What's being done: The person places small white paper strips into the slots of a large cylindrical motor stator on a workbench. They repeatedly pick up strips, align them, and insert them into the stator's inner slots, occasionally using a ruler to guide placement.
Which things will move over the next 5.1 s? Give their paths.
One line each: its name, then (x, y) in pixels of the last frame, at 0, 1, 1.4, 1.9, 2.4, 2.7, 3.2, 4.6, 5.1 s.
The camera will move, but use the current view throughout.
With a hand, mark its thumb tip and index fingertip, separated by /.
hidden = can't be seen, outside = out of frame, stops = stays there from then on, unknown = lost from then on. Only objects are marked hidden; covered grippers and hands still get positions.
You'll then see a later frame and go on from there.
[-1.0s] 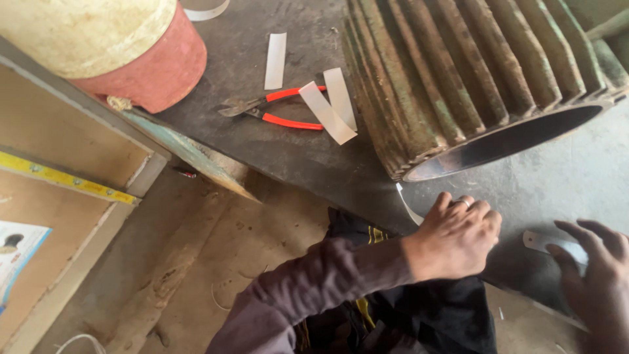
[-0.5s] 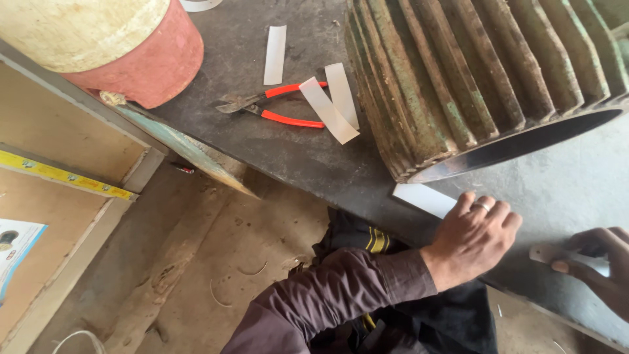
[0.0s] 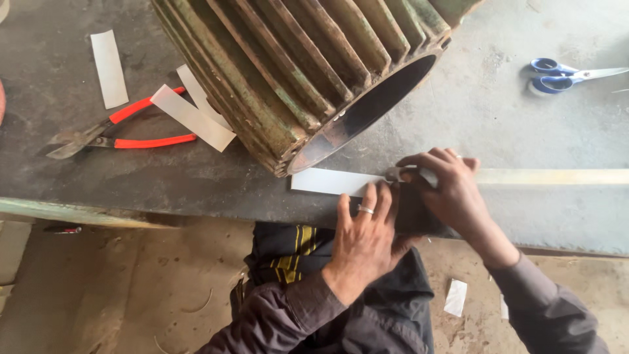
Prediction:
white paper strip: (340, 183) (346, 191) (348, 194) (347, 187) (346, 192) (348, 191) (362, 262) (357, 241) (348, 194)
long steel ruler: (526, 176) (525, 177) (523, 162) (547, 170) (528, 185) (541, 195) (579, 172) stops
left hand: (422, 239)/(389, 189) (419, 250)/(401, 195) (418, 249)/(399, 199) (416, 241)/(398, 190) (406, 239)/(383, 198) (408, 234)/(389, 184) (433, 260)/(427, 250) (405, 238)/(392, 233) (407, 178)/(400, 165)
right hand: (407, 178)/(402, 166) (410, 193)/(402, 180) (405, 183)/(400, 175) (402, 178)/(401, 169) (418, 198)/(404, 189) (416, 207)/(407, 196) (458, 198)/(458, 187) (410, 242)/(413, 230) (439, 187)/(442, 168)

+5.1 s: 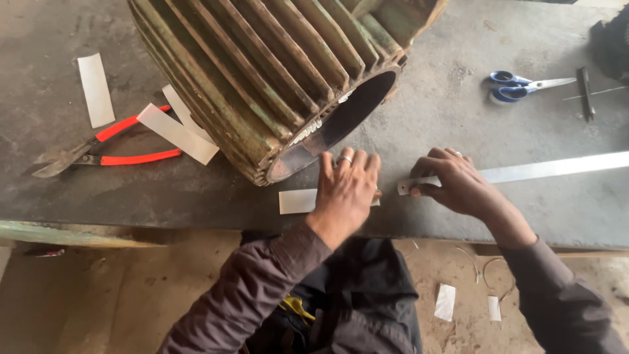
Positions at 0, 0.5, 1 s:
white paper strip: (326, 201) (330, 205) (332, 218)
long steel ruler: (521, 172) (492, 174) (478, 169)
left hand: (380, 183)/(373, 171) (406, 256)/(371, 211) (411, 268)/(367, 220)
right hand: (411, 191)/(413, 174) (385, 199)/(384, 187) (380, 200)/(381, 190)

